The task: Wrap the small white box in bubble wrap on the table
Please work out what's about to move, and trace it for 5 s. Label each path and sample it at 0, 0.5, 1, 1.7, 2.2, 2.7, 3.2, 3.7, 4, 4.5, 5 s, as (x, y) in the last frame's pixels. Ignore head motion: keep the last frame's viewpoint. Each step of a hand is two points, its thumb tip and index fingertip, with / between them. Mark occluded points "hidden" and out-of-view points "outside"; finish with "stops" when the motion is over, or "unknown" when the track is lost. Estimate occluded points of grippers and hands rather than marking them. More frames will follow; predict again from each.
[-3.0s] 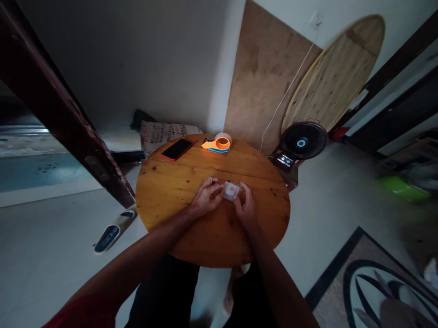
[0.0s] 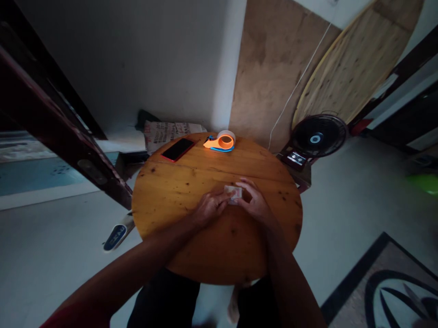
left hand: (226, 201)/(236, 194) (225, 200)/(235, 193) (225, 202)/(236, 194) (189, 166)/(188, 156) (187, 152)/(176, 142) stops
right hand: (236, 198)/(235, 184) (235, 198)/(235, 190) (236, 197)/(239, 194) (235, 196)/(235, 191) stops

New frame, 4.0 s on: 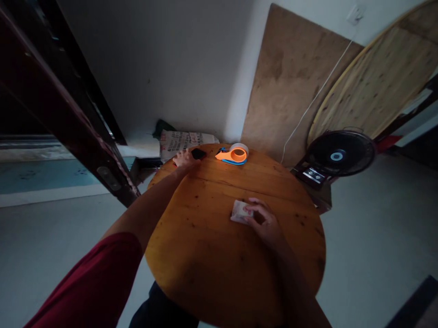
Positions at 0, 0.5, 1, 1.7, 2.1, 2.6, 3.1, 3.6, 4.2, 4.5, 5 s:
smartphone in red case: (193, 157) (193, 157) (191, 157) (188, 157) (187, 155) (188, 154) (185, 152) (180, 149) (179, 150) (184, 156) (186, 164)

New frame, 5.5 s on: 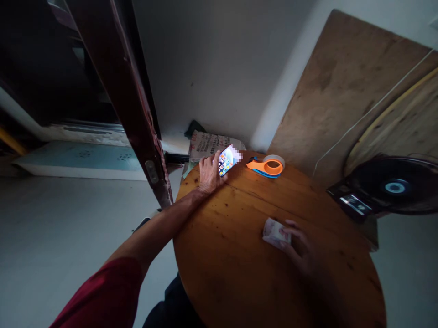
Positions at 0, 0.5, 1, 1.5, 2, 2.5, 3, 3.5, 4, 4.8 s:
small white box with red logo: (277, 233) (277, 234) (278, 234) (276, 233) (279, 234) (281, 236) (278, 236) (281, 239) (285, 248) (274, 255)
sheet of bubble wrap: (276, 233) (276, 234) (277, 234) (275, 233) (278, 235) (280, 237) (278, 237) (280, 235) (291, 236) (278, 237)
smartphone in red case: (226, 161) (223, 166) stops
left hand: (225, 174)/(219, 151) (223, 175)/(217, 153) (220, 179)/(211, 158) (219, 172)/(212, 155) (233, 180)/(235, 171) (274, 221)/(275, 207) (278, 232)/(274, 207) (282, 241)/(279, 207) (287, 245)/(282, 211) (285, 227)/(279, 226)
right hand: (282, 242)/(283, 232) (282, 242)/(283, 232) (283, 242)/(283, 232) (282, 241)/(283, 232) (283, 243)/(285, 228) (292, 241)/(294, 224) (297, 231)/(291, 226) (281, 219)/(278, 220) (309, 215)/(305, 215) (283, 227)/(286, 227)

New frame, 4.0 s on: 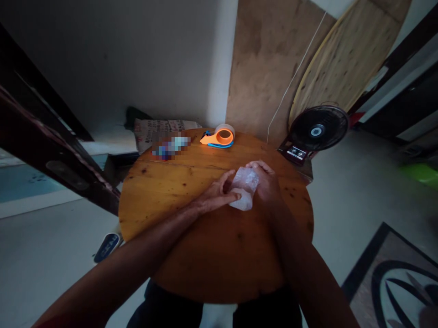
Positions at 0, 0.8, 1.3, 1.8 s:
small white box with red logo: (242, 200) (232, 208) (232, 202) (238, 194)
sheet of bubble wrap: (244, 188) (233, 192) (236, 181) (238, 179)
left hand: (241, 196)/(235, 171) (236, 182)/(234, 184) (229, 173)/(227, 178) (224, 167)/(214, 173)
right hand: (253, 165)/(251, 166) (234, 182)/(237, 181) (247, 172)/(247, 177) (254, 164)/(255, 169)

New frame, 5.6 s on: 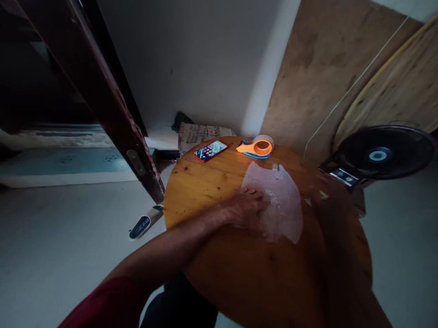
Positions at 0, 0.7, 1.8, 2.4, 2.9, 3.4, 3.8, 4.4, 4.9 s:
small white box with red logo: (319, 196) (321, 200) (321, 200) (321, 200) (321, 200) (321, 200) (317, 198) (260, 174) (282, 197)
sheet of bubble wrap: (273, 201) (269, 197) (266, 202) (265, 203) (267, 201) (266, 204) (260, 199) (254, 201) (263, 201)
left hand: (264, 232)/(271, 206) (263, 231)/(274, 205) (257, 207)/(252, 197) (251, 206)/(251, 196) (270, 225)/(274, 200) (267, 238)/(275, 208) (264, 240)/(273, 209) (265, 237)/(275, 209) (259, 223)/(273, 208)
right hand: (312, 186)/(310, 179) (271, 203)/(265, 194) (274, 219)/(271, 196) (280, 218)/(275, 196) (280, 220)/(275, 196) (288, 194)/(285, 191) (312, 201)/(317, 195) (258, 177)/(256, 167) (279, 197)/(278, 192)

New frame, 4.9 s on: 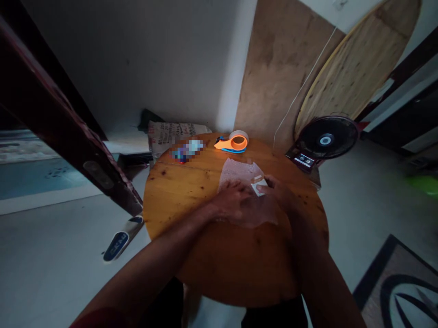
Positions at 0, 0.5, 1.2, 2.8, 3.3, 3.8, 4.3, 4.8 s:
small white box with red logo: (259, 186) (247, 195) (245, 194) (243, 188) stops
left hand: (243, 213)/(253, 197) (233, 192)/(238, 191) (233, 190)/(238, 190) (229, 183)/(234, 185) (232, 191)/(237, 193) (233, 190)/(237, 193) (232, 188)/(242, 185) (230, 186)/(237, 179)
right hand: (258, 186)/(256, 182) (250, 203)/(245, 188) (247, 202)/(245, 186) (245, 194)/(243, 185) (245, 195)/(244, 186) stops

